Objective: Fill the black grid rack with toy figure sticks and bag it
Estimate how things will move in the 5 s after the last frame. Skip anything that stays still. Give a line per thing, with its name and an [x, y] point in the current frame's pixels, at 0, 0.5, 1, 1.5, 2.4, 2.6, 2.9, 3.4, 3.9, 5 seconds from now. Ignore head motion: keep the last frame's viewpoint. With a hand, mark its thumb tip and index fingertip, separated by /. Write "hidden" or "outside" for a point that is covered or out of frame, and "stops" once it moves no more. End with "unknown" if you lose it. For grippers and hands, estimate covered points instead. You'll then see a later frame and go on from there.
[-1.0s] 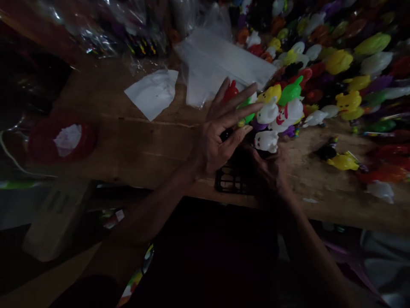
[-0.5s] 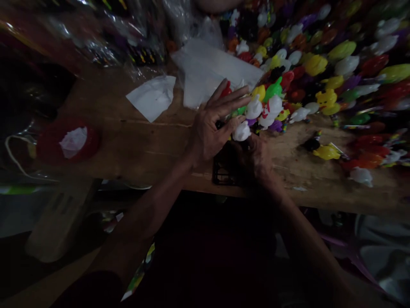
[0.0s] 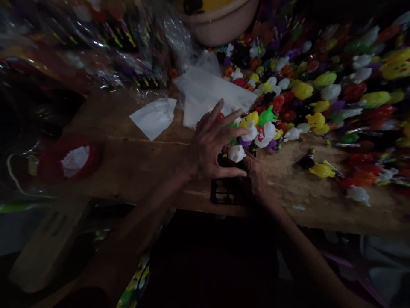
white toy figure stick: [293, 134] [293, 134] [293, 134] [293, 134] [293, 134] [293, 134] [293, 134] [293, 134] [295, 134] [270, 153]
small yellow toy figure stick: hidden hidden hidden hidden [263, 169] [252, 159] [253, 159] [254, 158] [254, 156] [252, 153]
left hand: [247, 171]/[248, 131] [240, 151]/[245, 141] [244, 162]/[252, 141] [247, 192]/[261, 187] [255, 209]/[268, 204] [253, 161]/[268, 147] [251, 160]/[267, 143] [252, 148]/[257, 145] [254, 149]/[259, 146] [251, 148]/[268, 138]
right hand: [229, 163]/[228, 162] [230, 163]/[226, 160] [286, 178]/[276, 169] [320, 141]/[318, 143] [285, 177]/[280, 173] [258, 155]/[258, 155] [253, 154]/[244, 150] [311, 144]/[302, 141] [297, 129]/[299, 122] [254, 160]/[252, 154]

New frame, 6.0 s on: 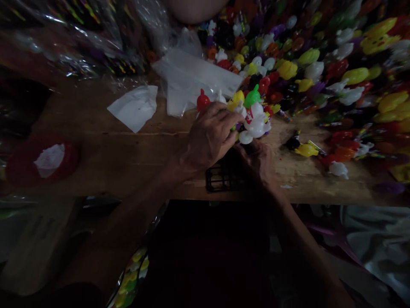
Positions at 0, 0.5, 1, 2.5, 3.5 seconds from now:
white toy figure stick: [254, 130] [249, 134] [243, 140] [248, 131] [266, 142]
left hand: [236, 132]/[247, 125] [236, 131]/[249, 125] [252, 143]/[256, 125] [237, 128]/[245, 123] [235, 125]/[243, 125]
right hand: [234, 144]/[233, 144] [234, 145]/[230, 141] [234, 150]/[227, 148] [233, 144]/[232, 150] [242, 148]/[248, 156]

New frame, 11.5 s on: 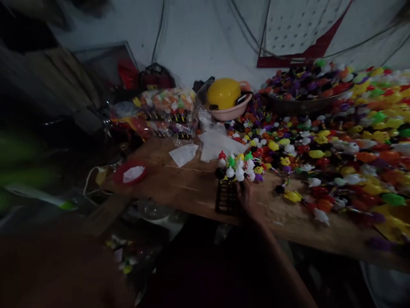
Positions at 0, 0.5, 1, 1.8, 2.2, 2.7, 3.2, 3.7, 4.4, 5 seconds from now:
yellow toy figure stick: [293, 197] [293, 197] [293, 197] hidden hidden hidden [285, 169] [257, 169] [247, 171] [247, 171]
white and red toy figure stick: [321, 216] [321, 216] [321, 216] [295, 195] [274, 190] [270, 186] stops
right hand: [237, 183]/[234, 182] [233, 182]/[232, 184] [236, 185]/[233, 184] [293, 199]/[296, 196] [283, 184]/[278, 186] [276, 163]/[282, 172] [271, 180]/[273, 183] [246, 180]/[245, 182] [243, 181]/[244, 183] [259, 195]/[261, 187]

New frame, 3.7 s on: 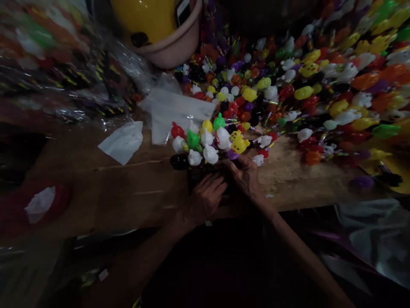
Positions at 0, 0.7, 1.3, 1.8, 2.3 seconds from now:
yellow toy figure stick: [239, 143] [224, 148] stops
left hand: [218, 191]/[229, 184] [220, 190]/[228, 184] [222, 190]/[230, 184] [216, 196]/[228, 192] [215, 173]/[224, 148]
right hand: [226, 160]/[225, 161] [222, 160]/[224, 161] [246, 173]/[246, 161] [249, 174]/[244, 176] [274, 153]/[269, 147]

